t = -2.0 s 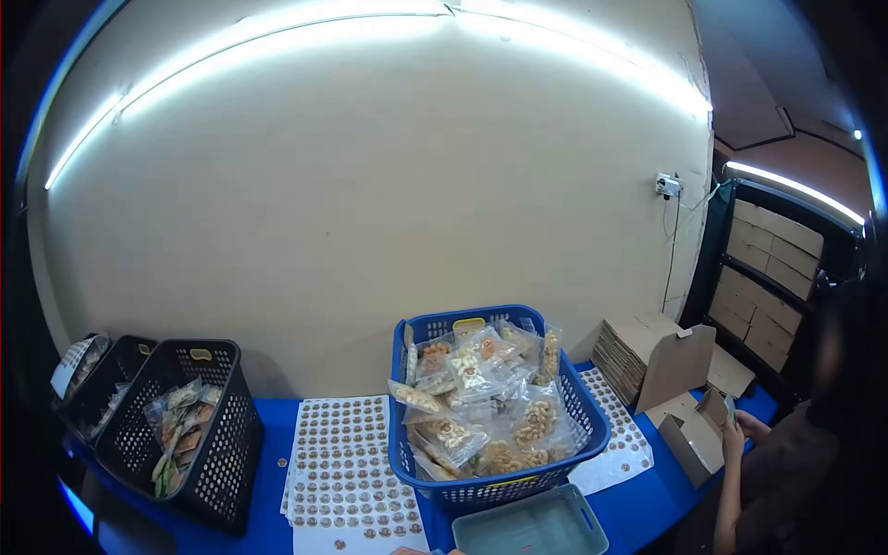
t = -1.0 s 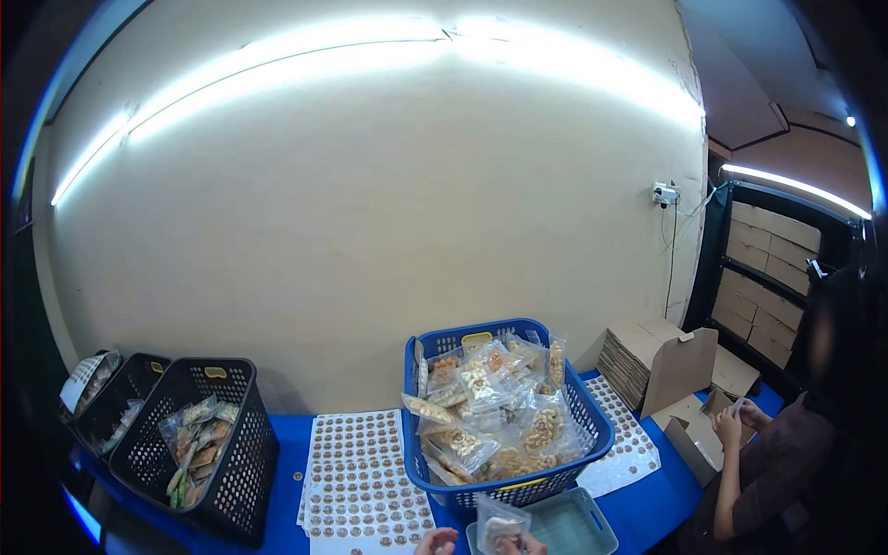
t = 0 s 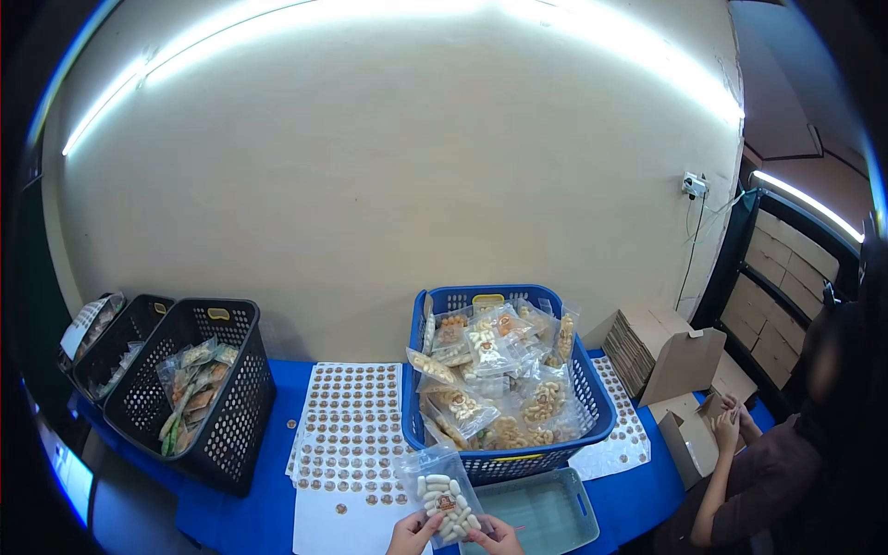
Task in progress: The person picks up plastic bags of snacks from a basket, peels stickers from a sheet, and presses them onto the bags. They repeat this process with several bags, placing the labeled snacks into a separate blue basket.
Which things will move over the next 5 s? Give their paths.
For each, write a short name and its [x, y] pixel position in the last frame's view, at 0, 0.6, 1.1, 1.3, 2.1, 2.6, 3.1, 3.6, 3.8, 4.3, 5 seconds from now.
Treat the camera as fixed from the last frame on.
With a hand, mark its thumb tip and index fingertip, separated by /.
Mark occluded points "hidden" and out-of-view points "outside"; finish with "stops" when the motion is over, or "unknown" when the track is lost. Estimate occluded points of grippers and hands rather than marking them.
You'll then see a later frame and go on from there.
clear bag of white oblong snacks: [443, 499] [442, 510] [506, 431] stops
clear bag of white oblong snacks: [225, 354] [225, 354] [225, 354] [225, 354] [225, 354] [225, 354] [223, 349] [257, 467] [271, 492] [278, 488] [268, 510]
left hand: [441, 517]/[441, 526] [441, 530]/[441, 521] [369, 524]/[377, 519] [341, 522]/[346, 513] [189, 359]/[192, 356] [224, 410]/[227, 402] [213, 353]/[213, 337] [203, 417]/[209, 402] [233, 449]/[242, 438] [264, 494]/[276, 485] [263, 512]/[273, 508]
right hand: [470, 530]/[465, 520] [474, 536]/[465, 531] [470, 486]/[499, 460] [407, 539]/[411, 531] [322, 506]/[327, 494] [314, 524]/[321, 512] [344, 549]/[350, 541] [286, 519]/[304, 494] [289, 529]/[302, 504] [280, 516]/[286, 512] [270, 519]/[272, 518]

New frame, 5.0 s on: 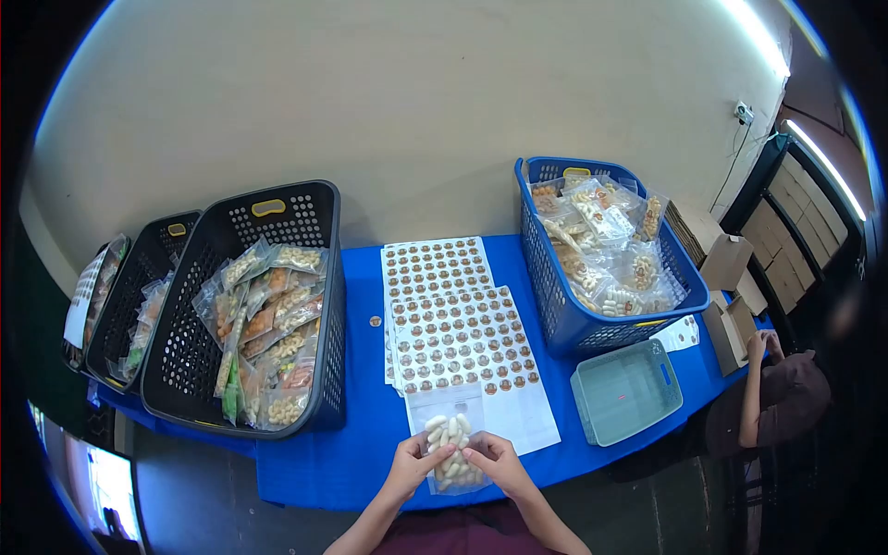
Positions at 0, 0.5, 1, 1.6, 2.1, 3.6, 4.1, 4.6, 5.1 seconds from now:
clear bag of white oblong snacks: [451, 441] [465, 433] [459, 435] [448, 429] [410, 439] [438, 423] [433, 438] [414, 439] [376, 457]
left hand: [450, 447]/[450, 436] [459, 455]/[459, 448] [454, 453]/[449, 449] [437, 438]/[440, 430] [413, 443]/[417, 434] [429, 451]/[428, 445] [432, 459]/[430, 439] [413, 453]/[417, 441] [374, 467]/[378, 457]
right hand: [465, 451]/[463, 449] [475, 437]/[472, 434] [462, 447]/[456, 436] [452, 451]/[448, 439] [427, 464]/[422, 459] [437, 442]/[432, 431] [438, 457]/[432, 448] [419, 459]/[415, 451] [491, 389]/[494, 385]

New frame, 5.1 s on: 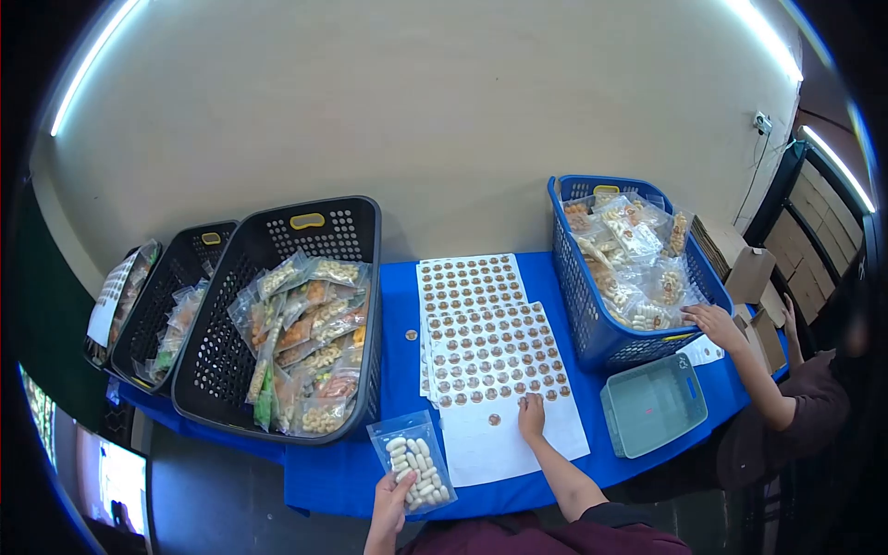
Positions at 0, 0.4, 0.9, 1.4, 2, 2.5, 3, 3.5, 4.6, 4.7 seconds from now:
clear bag of white oblong snacks: [415, 465] [419, 453] [492, 433] [507, 415] [505, 410] [537, 400] [559, 389] [569, 393] [560, 404] [559, 403]
round brown sticker: [523, 401] [530, 399] [538, 397] [585, 411] [595, 403] [610, 355] [638, 379] [642, 383] [656, 382] [652, 385]
left hand: [412, 474]/[416, 465] [419, 465]/[420, 453] [492, 444]/[491, 435] [511, 426]/[508, 415] [510, 420]/[505, 410] [543, 410]/[538, 400] [558, 401]/[558, 395] [562, 403]/[561, 397] [542, 405]/[556, 407] [541, 405]/[555, 406]
right hand: [524, 402]/[527, 398] [524, 400]/[527, 397] [526, 400]/[526, 399] [569, 413]/[568, 411] [574, 408]/[569, 408] [583, 363]/[578, 361] [583, 389]/[585, 379] [582, 395]/[586, 383] [597, 388]/[604, 375] [594, 394]/[601, 378]

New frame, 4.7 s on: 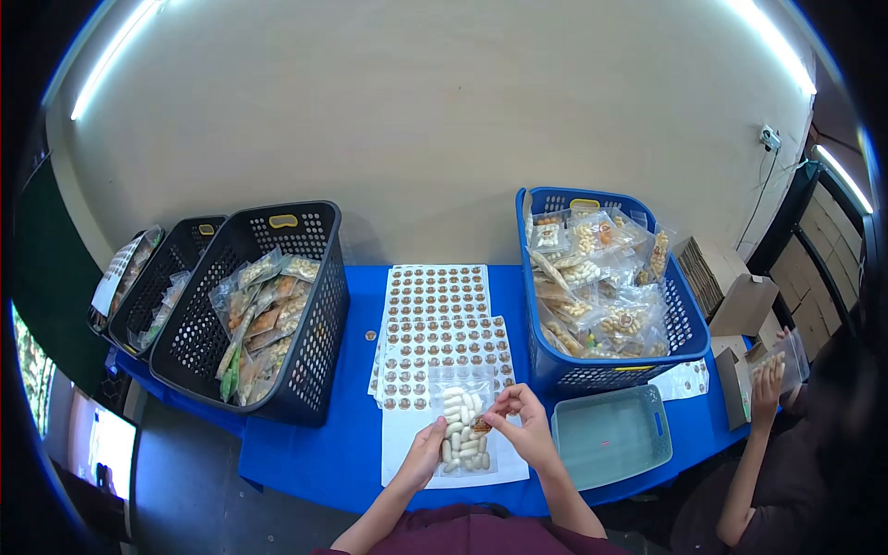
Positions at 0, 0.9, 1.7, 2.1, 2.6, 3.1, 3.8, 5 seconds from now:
clear bag of white oblong snacks: [463, 420] [469, 421] [469, 418] [474, 417] [476, 420] [461, 416] [460, 413] [441, 417]
round brown sticker: [481, 423] [473, 428] [472, 428] [476, 428] [477, 428] [462, 424] [463, 423] [443, 425]
left hand: [440, 418]/[463, 423] [466, 435]/[470, 419] [470, 439]/[469, 418] [476, 438]/[473, 416] [476, 436]/[474, 416] [457, 420]/[463, 412] [458, 429]/[461, 417] [430, 418]/[440, 408]
right hand: [486, 419]/[499, 403] [476, 423]/[490, 408] [473, 423]/[482, 401] [479, 414]/[484, 403] [480, 418]/[480, 408] [464, 430]/[462, 414] [467, 424]/[462, 416] [447, 436]/[446, 423]

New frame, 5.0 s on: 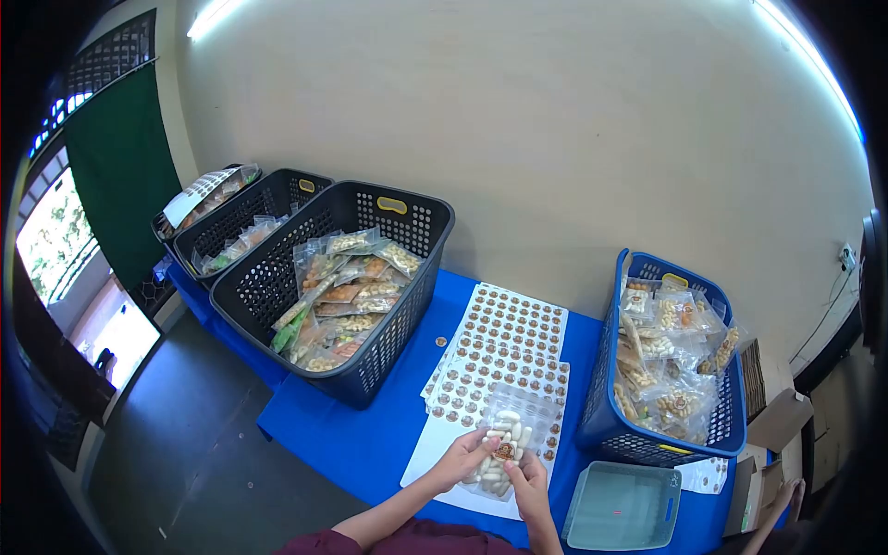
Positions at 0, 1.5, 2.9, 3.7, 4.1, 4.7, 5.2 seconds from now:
clear bag of white oblong snacks: [505, 443] [315, 467] [405, 460] [502, 475] [541, 461] [520, 440] [534, 442]
round brown sticker: [504, 451] [318, 476] [407, 468] [499, 483] [540, 469] [519, 448] [533, 449]
left hand: [496, 441]/[505, 434] [309, 476]/[316, 460] [393, 463]/[404, 447] [501, 474]/[505, 459] [537, 465]/[541, 448] [516, 438]/[519, 432] [523, 450]/[526, 442]
right hand: [505, 462]/[506, 450] [316, 470]/[319, 468] [419, 464]/[413, 460] [503, 487]/[499, 477] [553, 462]/[535, 464] [522, 452]/[516, 447] [533, 455]/[528, 451]

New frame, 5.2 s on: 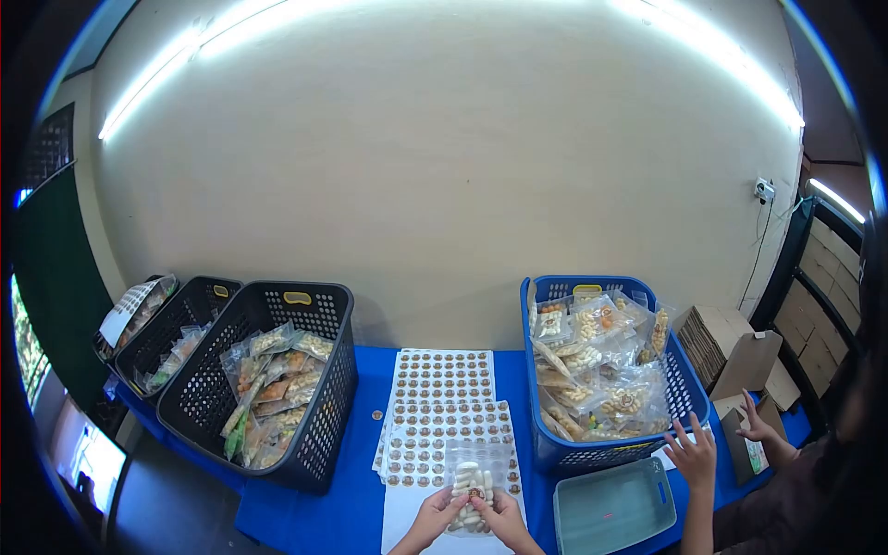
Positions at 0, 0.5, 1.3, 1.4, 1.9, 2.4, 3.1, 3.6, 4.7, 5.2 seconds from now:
clear bag of white oblong snacks: [473, 487] [417, 497] [354, 523] [341, 530] outside [303, 532] [318, 532] [337, 504] [596, 397] [653, 404]
round brown sticker: [475, 494] [409, 505] hidden hidden hidden hidden hidden [341, 516] [596, 406] [655, 403]
left hand: [465, 498]/[468, 489] [401, 475]/[410, 480] [329, 484]/[342, 494] [320, 491]/[333, 504] [381, 533]/[394, 523] [306, 504]/[307, 509] [298, 494]/[309, 506] [354, 525]/[358, 510] [591, 448]/[583, 449] [624, 442]/[624, 416]
right hand: [474, 500]/[472, 497] [460, 504]/[471, 482] [433, 550]/[446, 553] outside/[439, 551] outside [328, 549]/[337, 547] outside/[345, 546] outside/[355, 530] [655, 509]/[651, 506] [633, 513]/[631, 517]

